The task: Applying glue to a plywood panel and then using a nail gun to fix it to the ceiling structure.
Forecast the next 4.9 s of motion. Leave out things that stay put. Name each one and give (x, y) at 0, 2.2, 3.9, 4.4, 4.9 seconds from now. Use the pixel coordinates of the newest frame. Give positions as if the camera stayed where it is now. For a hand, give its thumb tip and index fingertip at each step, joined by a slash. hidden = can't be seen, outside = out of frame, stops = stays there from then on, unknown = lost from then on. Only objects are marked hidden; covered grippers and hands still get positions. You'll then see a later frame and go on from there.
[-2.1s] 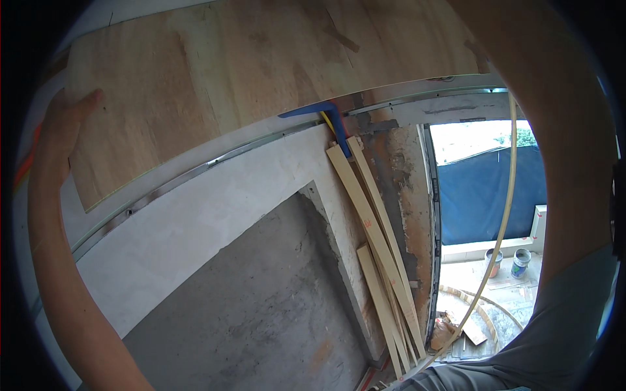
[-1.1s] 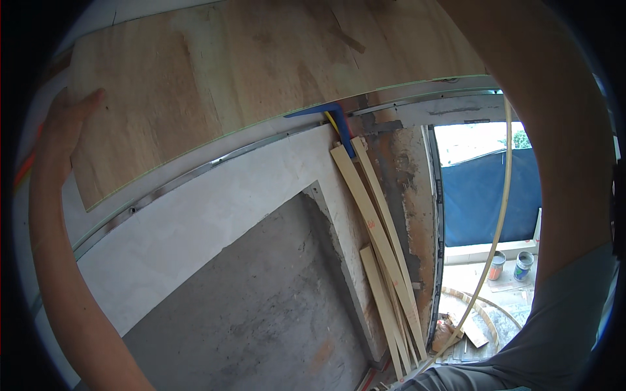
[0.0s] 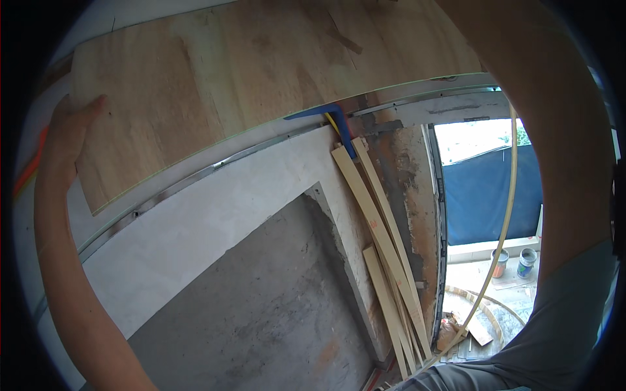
pneumatic nail gun: hidden (291, 1) (231, 6) (188, 24) (182, 19)
plywood panel: (274, 61) (259, 69) (258, 68) (255, 67) (253, 66)
left hand: (105, 98)/(96, 95) (115, 95)/(106, 101) stops
right hand: outside outside outside (138, 6)/(144, 1) (126, 23)/(133, 21)

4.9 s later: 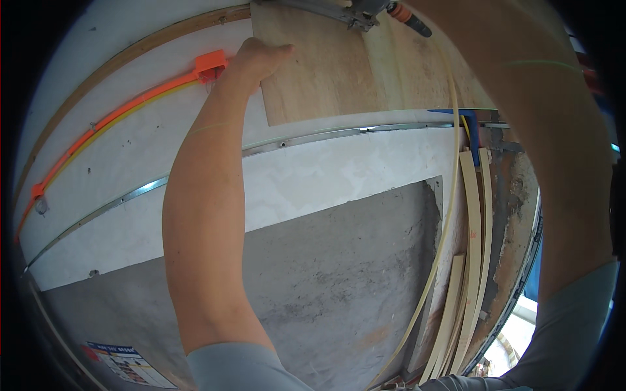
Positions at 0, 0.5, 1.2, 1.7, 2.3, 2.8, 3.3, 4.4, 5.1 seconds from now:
pneumatic nail gun: (360, 10) (504, 92) (461, 349) (446, 377) outside hidden hidden (478, 326) (435, 328)
plywood panel: (411, 59) (381, 67) (425, 66) (425, 66) (425, 66) (425, 66) (425, 66) (456, 40) (447, 22)
left hand: (295, 50)/(271, 53) (272, 58)/(275, 63) (416, 181)/(409, 175) (432, 247)/(433, 232) (354, 169)/(344, 168) (349, 162)/(337, 168) (358, 166)/(347, 168) (528, 110)/(526, 53) (520, 102)/(522, 52)
right hand: outside (495, 103)/(492, 115) (462, 342)/(464, 347) (447, 370)/(448, 374) (402, 383)/(401, 385) (386, 378)/(382, 380) (395, 358)/(392, 360) (465, 331)/(469, 329) (428, 336)/(424, 337)

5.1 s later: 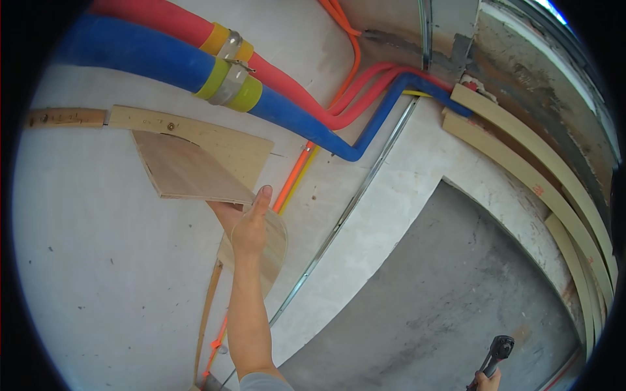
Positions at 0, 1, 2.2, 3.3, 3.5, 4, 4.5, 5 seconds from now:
pneumatic nail gun: (494, 360) (514, 334) (122, 326) (228, 291) (222, 266) (174, 266) hidden hidden
plywood panel: (230, 191) (256, 201) (260, 196) (259, 199) (259, 197) (263, 197) (269, 193) (272, 189)
left hand: (269, 188)/(214, 168) (286, 175)/(214, 168) (287, 161)/(219, 151) (281, 165)/(215, 155) (274, 164)/(215, 154) (282, 163)/(222, 149) (274, 157)/(213, 151) (272, 153)/(210, 148)
right hand: (478, 373)/(478, 372) (494, 345)/(497, 346) (188, 363)/(161, 359) (270, 329)/(278, 316) (262, 296)/(253, 285) (205, 295)/(172, 258) (166, 193)/(167, 186) (181, 174)/(182, 173)

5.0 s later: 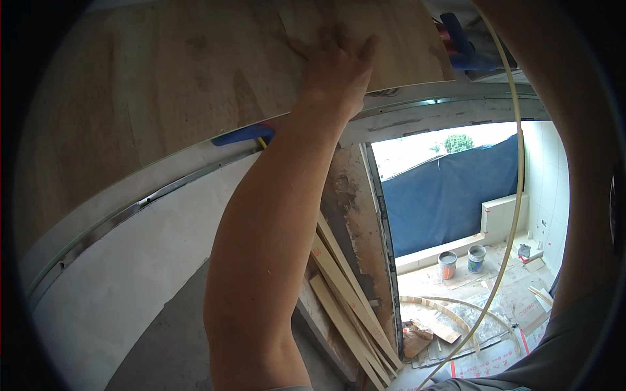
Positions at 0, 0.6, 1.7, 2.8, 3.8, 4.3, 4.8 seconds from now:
pneumatic nail gun: hidden (497, 67) (326, 170) (405, 257) (426, 319) (416, 322) (388, 298)
plywood panel: (215, 68) (206, 71) (203, 73) (199, 69) (211, 67) (210, 69) (205, 82)
left hand: (342, 79)/(373, 38) (265, 118)/(297, 75) (176, 129)/(218, 72) (185, 126)/(229, 73) (240, 134)/(237, 116) (217, 135)/(225, 131) (129, 175)/(146, 174)
right hand: outside (487, 63)/(476, 58) (312, 210)/(326, 204) (396, 283)/(397, 274) (419, 328)/(423, 327) (409, 329)/(410, 324) (383, 310)/(383, 303)

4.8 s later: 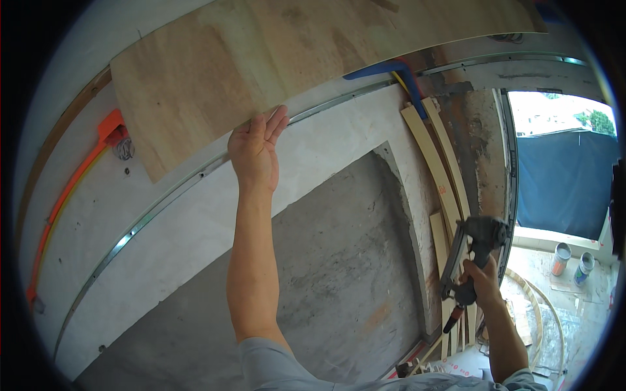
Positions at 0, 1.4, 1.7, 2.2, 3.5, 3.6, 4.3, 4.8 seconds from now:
pneumatic nail gun: (476, 254) (307, 141) (301, 138) (304, 92) (174, 47) (179, 47) (282, 45) (453, 262)
plywood panel: (308, 41) (299, 35) (296, 30) (264, 27) (275, 46) (279, 45) (245, 76) (295, 54)
left hand: (259, 112)/(274, 110) (195, 149)/(189, 139) (175, 156)/(177, 148) (143, 122)/(154, 128) (151, 120)/(164, 132) (152, 118)/(165, 128) (140, 123)/(167, 124) (128, 180)/(161, 153)
right hand: (467, 263)/(470, 257) (300, 182)/(310, 172) (295, 180)/(306, 170) (299, 144)/(312, 131) (143, 58)/(148, 48) (147, 48)/(152, 40) (270, 25)/(291, 8) (450, 270)/(452, 265)

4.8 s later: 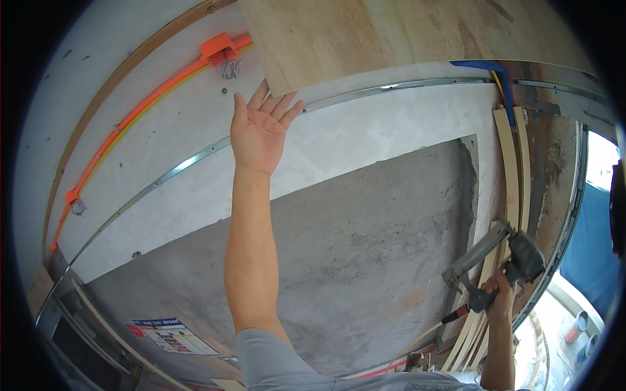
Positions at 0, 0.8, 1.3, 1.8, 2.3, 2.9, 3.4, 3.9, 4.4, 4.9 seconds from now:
pneumatic nail gun: (504, 264) (504, 224) (392, 101) (370, 128) (386, 115) (432, 141) (438, 130) outside outside outside
plywood panel: (425, 27) (435, 28) (407, 13) (412, 15) (410, 15) (421, 22) (428, 29) (406, 16) (394, 15) (397, 18)
left hand: (239, 90)/(275, 76) (281, 109)/(273, 81) (287, 92)/(279, 77) (287, 91)/(283, 80) (290, 93)/(283, 80) (264, 68)/(283, 70) (274, 68)/(287, 73) (279, 70)/(291, 83) stops
right hand: (499, 271)/(502, 267) (493, 235)/(490, 231) (383, 122)/(396, 141) (357, 149)/(372, 156) (371, 140)/(382, 149) (416, 171)/(421, 167) (425, 161)/(431, 156) outside outside outside

